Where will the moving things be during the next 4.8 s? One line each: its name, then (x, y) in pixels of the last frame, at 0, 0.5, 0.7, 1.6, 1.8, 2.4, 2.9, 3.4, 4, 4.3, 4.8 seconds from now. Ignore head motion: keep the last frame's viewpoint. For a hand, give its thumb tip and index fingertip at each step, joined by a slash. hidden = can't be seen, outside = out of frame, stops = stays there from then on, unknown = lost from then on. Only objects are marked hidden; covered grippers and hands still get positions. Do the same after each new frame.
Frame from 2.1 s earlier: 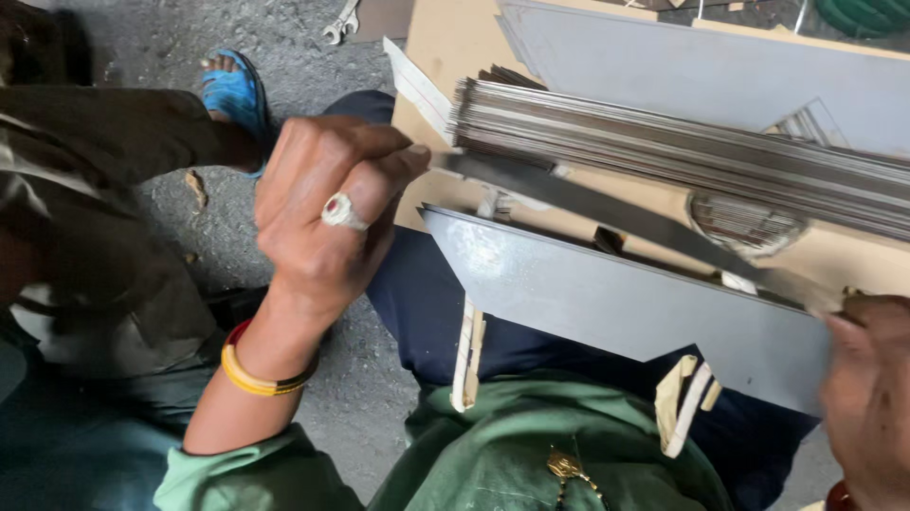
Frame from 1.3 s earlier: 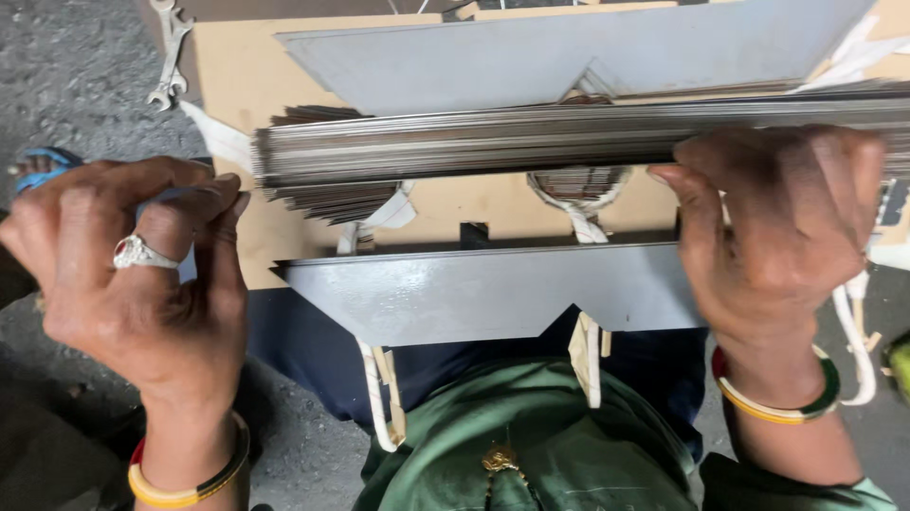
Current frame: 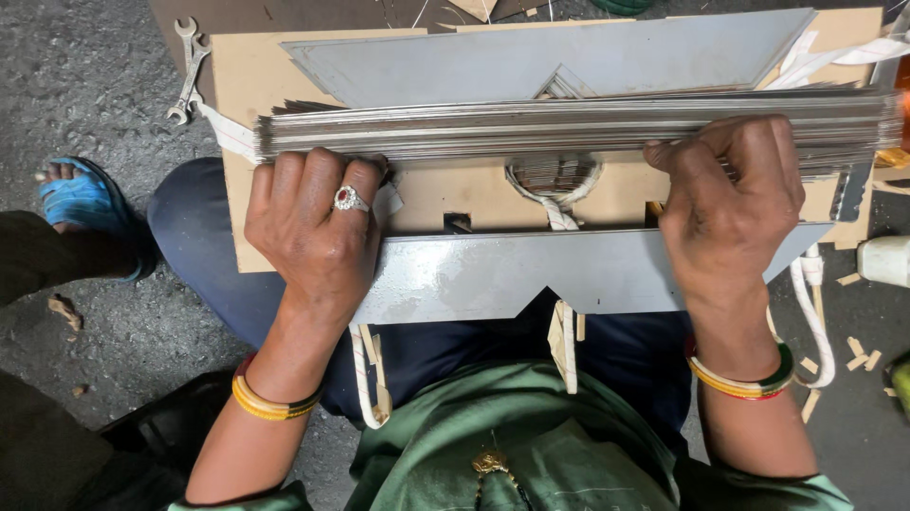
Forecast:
notched trapezoid steel sheet: (547, 263) (547, 263) (547, 263) (535, 254) (539, 256) (531, 256) (581, 193) (589, 174) (553, 163) (548, 162) (562, 167)
left hand: (366, 181)/(371, 170) (384, 173)/(388, 179) (396, 183)/(399, 173) (508, 331)/(491, 247) (514, 337)/(504, 246) (497, 271)/(535, 240) (597, 196)/(637, 158) (593, 174)/(653, 141) (551, 173)/(558, 161) (531, 168)/(543, 162) (549, 168)/(559, 152)
right hand: (679, 164)/(669, 166) (671, 164)/(657, 163) (661, 170)/(650, 163) (560, 304)/(580, 239) (562, 300)/(582, 241) (834, 250)/(807, 245) outside outside (901, 183)/(881, 171) (896, 195)/(875, 180) (903, 189)/(884, 169)

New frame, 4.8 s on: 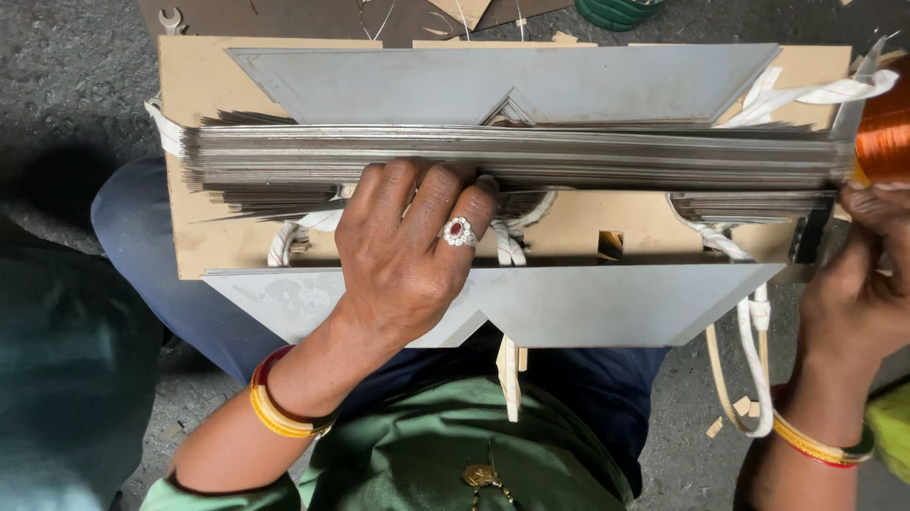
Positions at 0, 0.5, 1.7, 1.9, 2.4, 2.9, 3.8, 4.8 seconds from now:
notched trapezoid steel sheet: (519, 189) (515, 228) (512, 206) (508, 186) (498, 173) (502, 165) stops
left hand: (471, 201)/(477, 186) (492, 164)/(477, 145) (461, 187)/(466, 169) (451, 195)/(467, 178) (327, 178)/(318, 178) (304, 190)/(294, 201) (291, 191)/(303, 188) (453, 347)/(423, 276)
right hand: (865, 230)/(845, 209) (858, 246)/(842, 223) (840, 229)/(831, 215) (855, 234)/(838, 203) (689, 237)/(714, 142) (645, 192)/(571, 161) (637, 181)/(555, 157) (499, 340)/(518, 263)

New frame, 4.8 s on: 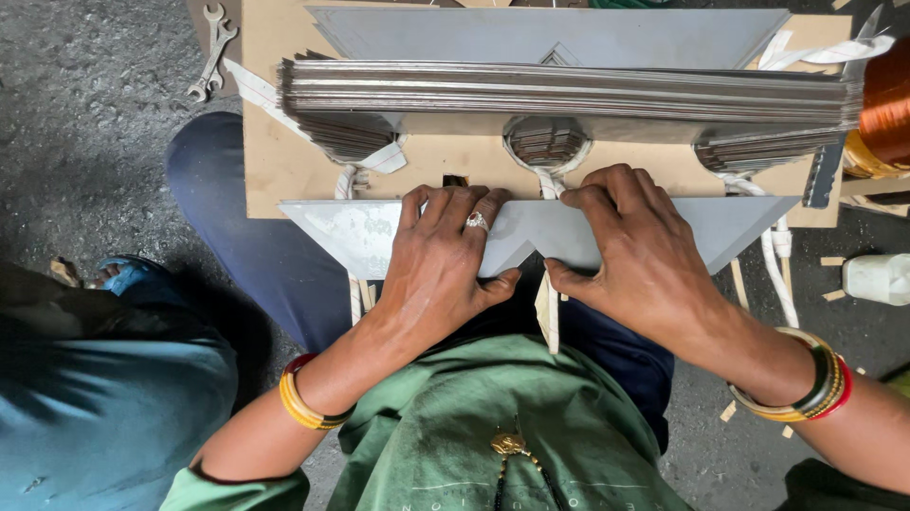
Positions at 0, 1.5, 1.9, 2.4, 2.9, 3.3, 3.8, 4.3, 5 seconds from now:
notched trapezoid steel sheet: (535, 226) (502, 212) (486, 121) (497, 115) (511, 119) (528, 117) (538, 124) (544, 123) (545, 126)
left hand: (512, 275)/(486, 208) (326, 191)/(326, 163) (217, 92)/(202, 81) (225, 122)/(219, 108) (369, 105)/(361, 89) (387, 107)/(382, 97) (401, 128)/(409, 111) (416, 123)/(418, 123) (509, 277)/(492, 206)
right hand: (553, 270)/(573, 194) (618, 258)/(625, 242) (600, 173)/(608, 160) (598, 115)/(614, 95) (601, 101)/(617, 103) (650, 109)/(622, 96) (662, 118)/(643, 119) (646, 129)/(630, 115) (560, 264)/(580, 196)

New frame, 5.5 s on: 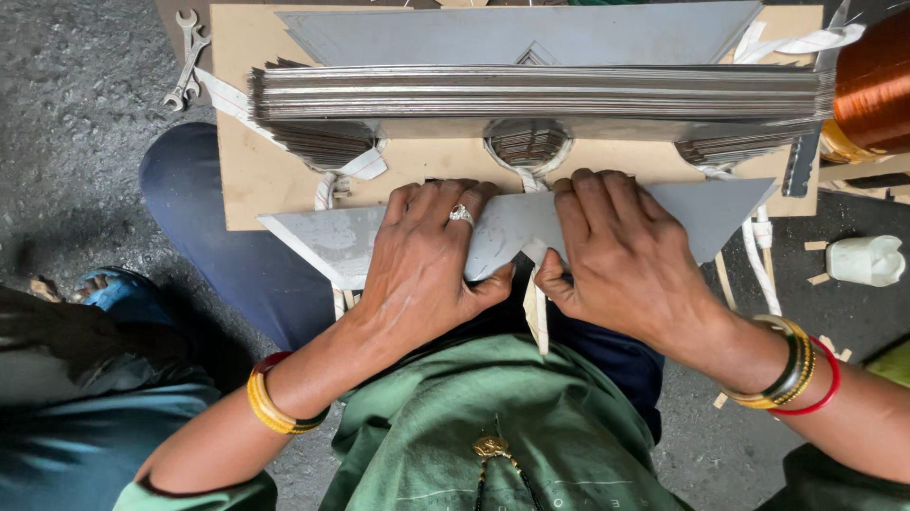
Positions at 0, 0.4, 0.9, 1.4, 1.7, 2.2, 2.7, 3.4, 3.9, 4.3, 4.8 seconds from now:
notched trapezoid steel sheet: (520, 223) (507, 224) (568, 132) (582, 159) (551, 132) (535, 130) (532, 122) stops
left hand: (502, 271)/(480, 198) (450, 225)/(481, 192) (551, 127)/(601, 78) (565, 151)/(615, 110) (532, 126)/(553, 110) (513, 118)/(513, 109) (400, 115)/(395, 117) (369, 152)/(385, 128) (411, 165)/(418, 111) (504, 276)/(480, 206) (502, 275)/(471, 207)
right hand: (542, 248)/(568, 196) (702, 215)/(692, 201) (897, 129)/(873, 117) (906, 137)/(883, 121) (892, 151)/(868, 114) (867, 165)/(839, 149) (798, 149)/(786, 130) (784, 152)/(762, 142) (737, 157)/(730, 135) (549, 282)/(566, 188) (545, 278)/(565, 190)

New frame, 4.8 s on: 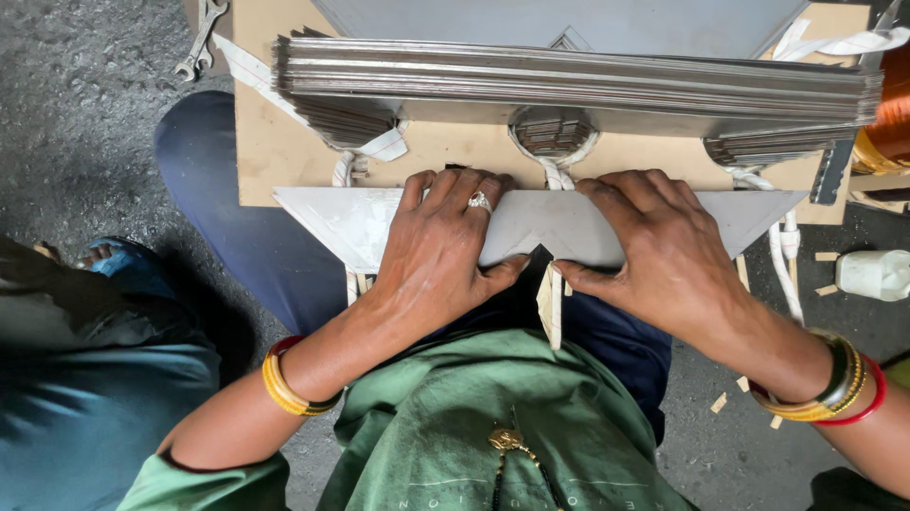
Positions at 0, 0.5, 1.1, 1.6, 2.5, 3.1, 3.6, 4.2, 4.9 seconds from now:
notched trapezoid steel sheet: (539, 219) (541, 218) (543, 218) (547, 232) (505, 122) (524, 106) (534, 108) (541, 114) (552, 114)
left hand: (519, 264)/(492, 193) (519, 268)/(490, 205) (521, 267)/(491, 211) (502, 235)/(523, 207) (243, 58)/(242, 42) (264, 122)/(266, 99) (485, 114)/(490, 78) (486, 104)/(482, 93) (382, 102)/(389, 98)
right hand: (562, 269)/(588, 181) (562, 268)/(586, 182) (561, 257)/(585, 186) (608, 268)/(650, 208) (614, 209)/(628, 194) (661, 120)/(699, 111) (661, 114)/(703, 114) (684, 118)/(692, 113) (726, 130)/(726, 134)

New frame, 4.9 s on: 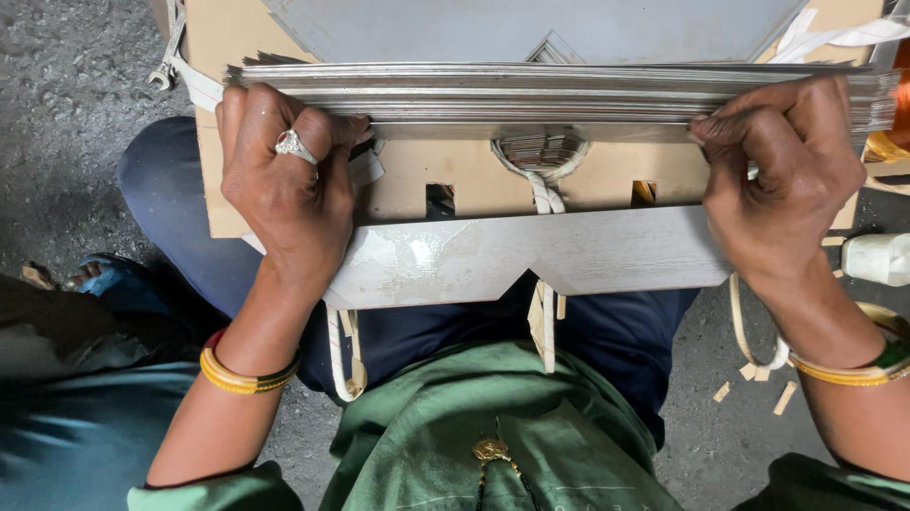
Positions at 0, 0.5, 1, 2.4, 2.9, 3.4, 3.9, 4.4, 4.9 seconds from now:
notched trapezoid steel sheet: (529, 243) (529, 243) (529, 243) (522, 241) (529, 235) (526, 257) (580, 146) (590, 151) (577, 150)
left hand: (349, 134)/(354, 133) (369, 134)/(372, 126) (374, 140)/(378, 129) (490, 307)/(467, 221) (494, 302)/(471, 212) (465, 269)/(501, 242) (572, 160)/(613, 119) (561, 149)/(627, 114) (567, 158)/(617, 122)
right hand: (726, 144)/(726, 150) (740, 148)/(729, 158) (722, 146)/(709, 148) (537, 294)/(564, 209) (557, 288)/(580, 207) (650, 269)/(631, 234) (909, 165)/(898, 157) outside outside

